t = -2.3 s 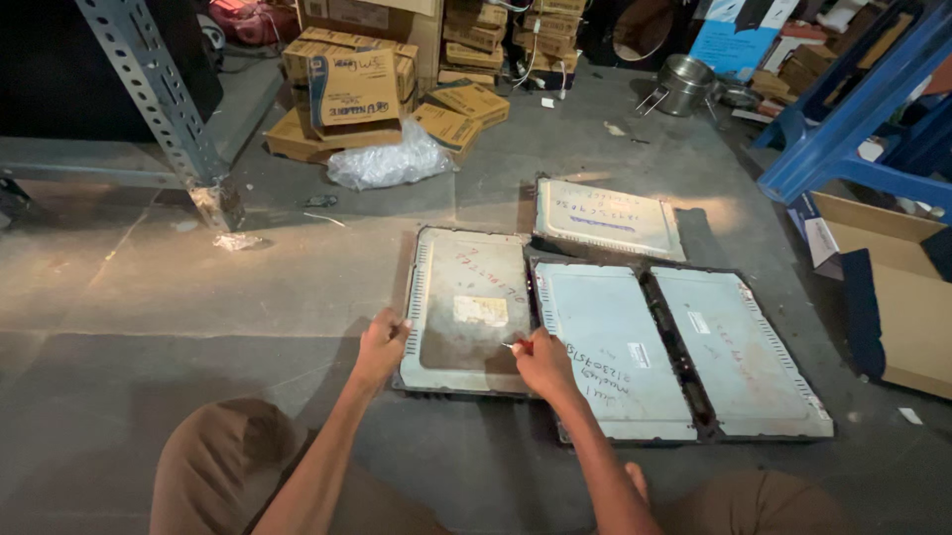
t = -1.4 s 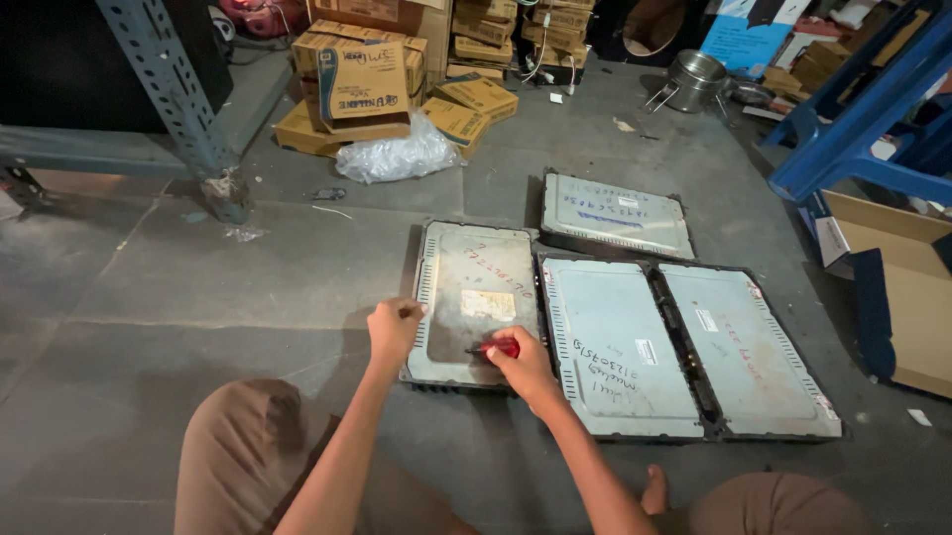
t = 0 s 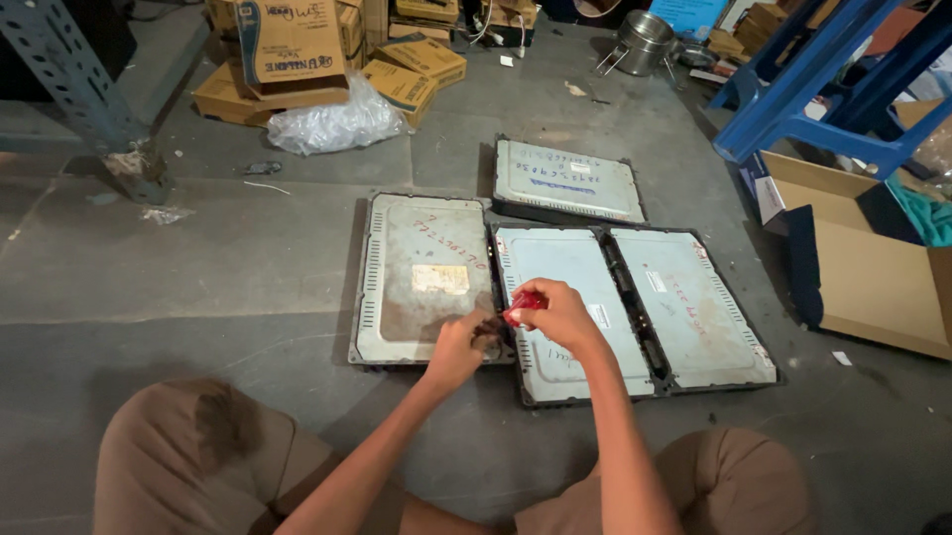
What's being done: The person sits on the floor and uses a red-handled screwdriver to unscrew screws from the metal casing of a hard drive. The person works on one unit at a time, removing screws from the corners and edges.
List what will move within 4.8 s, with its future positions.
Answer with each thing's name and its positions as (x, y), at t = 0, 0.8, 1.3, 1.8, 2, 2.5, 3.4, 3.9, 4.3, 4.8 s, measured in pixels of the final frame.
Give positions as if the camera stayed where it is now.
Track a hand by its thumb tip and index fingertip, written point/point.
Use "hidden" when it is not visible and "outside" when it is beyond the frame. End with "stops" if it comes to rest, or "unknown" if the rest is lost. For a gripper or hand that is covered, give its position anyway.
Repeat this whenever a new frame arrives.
red-handled screwdriver: (521, 305) (517, 310) (515, 313) (511, 317) (511, 317) (509, 322) (500, 320) stops
right hand: (514, 315)/(512, 300) (510, 326)/(511, 308) (509, 330)/(514, 313) (503, 323)/(517, 317) (501, 322)/(515, 315) (512, 331)/(506, 314) (501, 325)/(508, 317) (485, 314)/(517, 312) (505, 329)/(504, 319) (502, 327)/(495, 311)

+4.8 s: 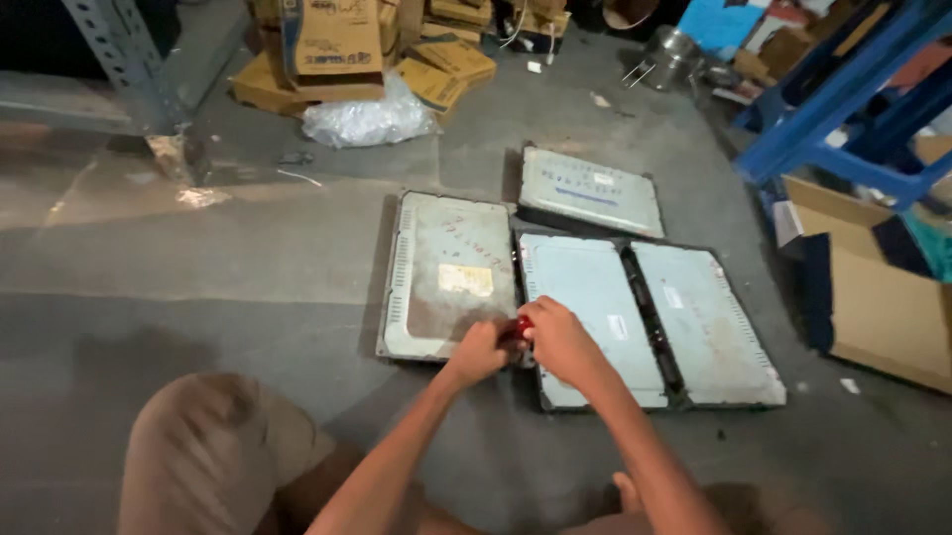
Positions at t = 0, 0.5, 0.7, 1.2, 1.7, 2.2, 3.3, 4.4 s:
right hand: (526, 330)/(520, 314) (524, 326)/(532, 303) (530, 329)/(534, 322) (529, 321)/(528, 314) (535, 325)/(527, 312) (532, 330)/(524, 315) (541, 328)/(530, 311) (514, 329)/(546, 331)

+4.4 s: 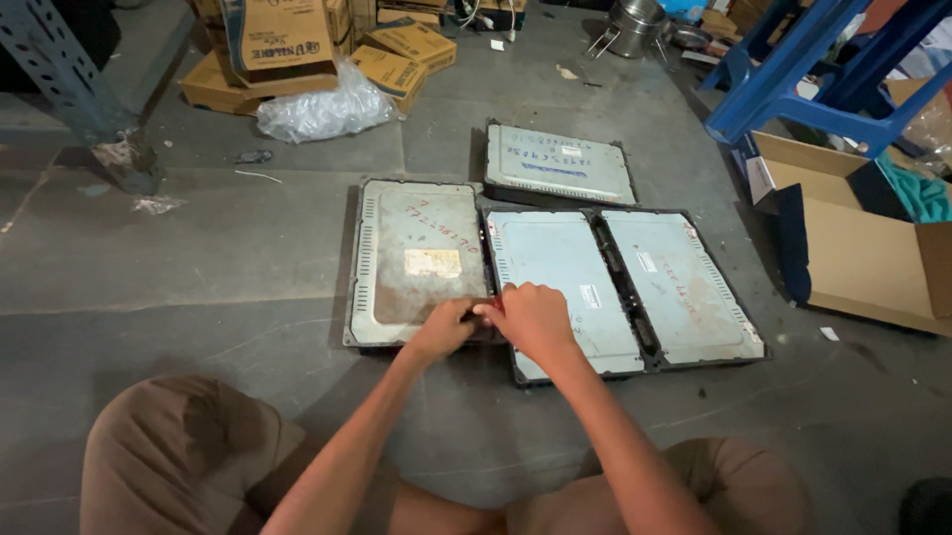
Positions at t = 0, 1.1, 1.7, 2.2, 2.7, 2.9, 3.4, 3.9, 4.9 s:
right hand: (483, 311)/(516, 310) (481, 312)/(503, 304) (487, 314)/(497, 308) (482, 302)/(508, 300) (481, 303)/(508, 300) (483, 301)/(507, 297) (487, 303)/(509, 293) (486, 315)/(503, 301) (488, 305)/(510, 305)

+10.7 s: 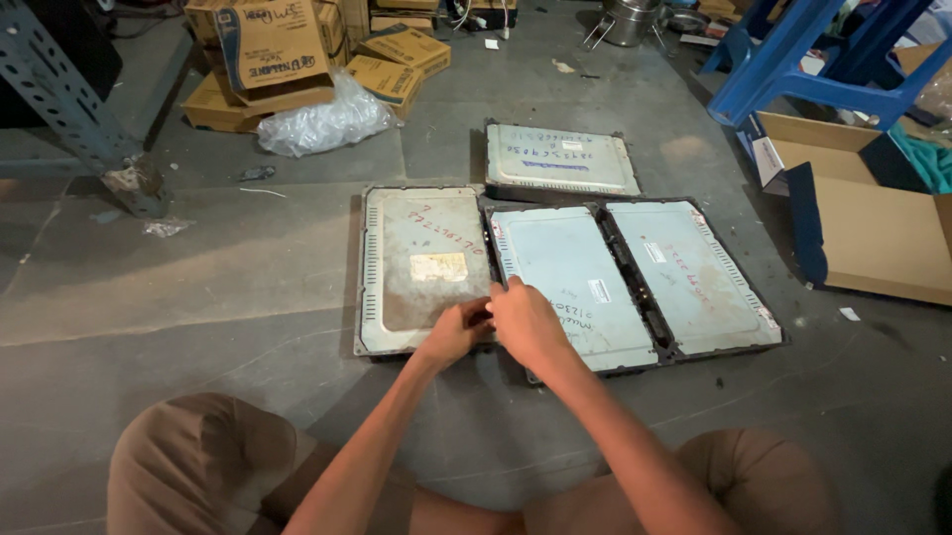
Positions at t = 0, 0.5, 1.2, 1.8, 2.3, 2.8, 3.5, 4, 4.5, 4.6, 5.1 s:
right hand: (490, 311)/(500, 296) (492, 323)/(494, 302) (486, 307)/(509, 311) (491, 319)/(499, 305) (496, 324)/(495, 316) (492, 308)/(499, 296) (487, 307)/(500, 290) (492, 306)/(506, 287) (491, 306)/(512, 296) (497, 303)/(513, 301) (497, 306)/(506, 294)

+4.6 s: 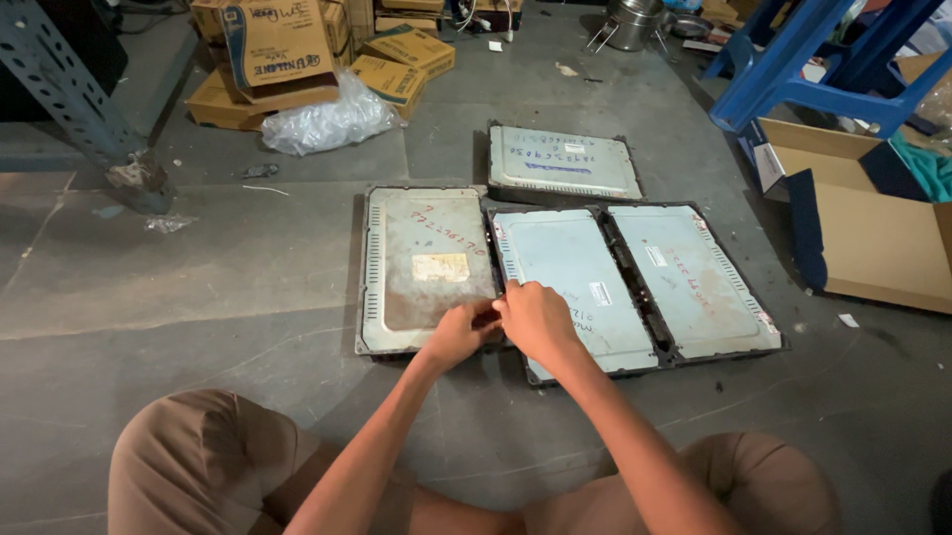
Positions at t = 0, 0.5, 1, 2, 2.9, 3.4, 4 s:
left hand: (500, 324)/(501, 307) (498, 326)/(501, 305) (481, 333)/(497, 304) (487, 331)/(494, 303) (491, 330)/(499, 307) (476, 307)/(477, 296) (302, 310)/(303, 309)
right hand: (498, 304)/(513, 301) (498, 306)/(507, 294) (509, 320)/(507, 304) (515, 320)/(501, 308) (522, 315)/(509, 306) (522, 314)/(506, 305) (506, 319)/(492, 305)

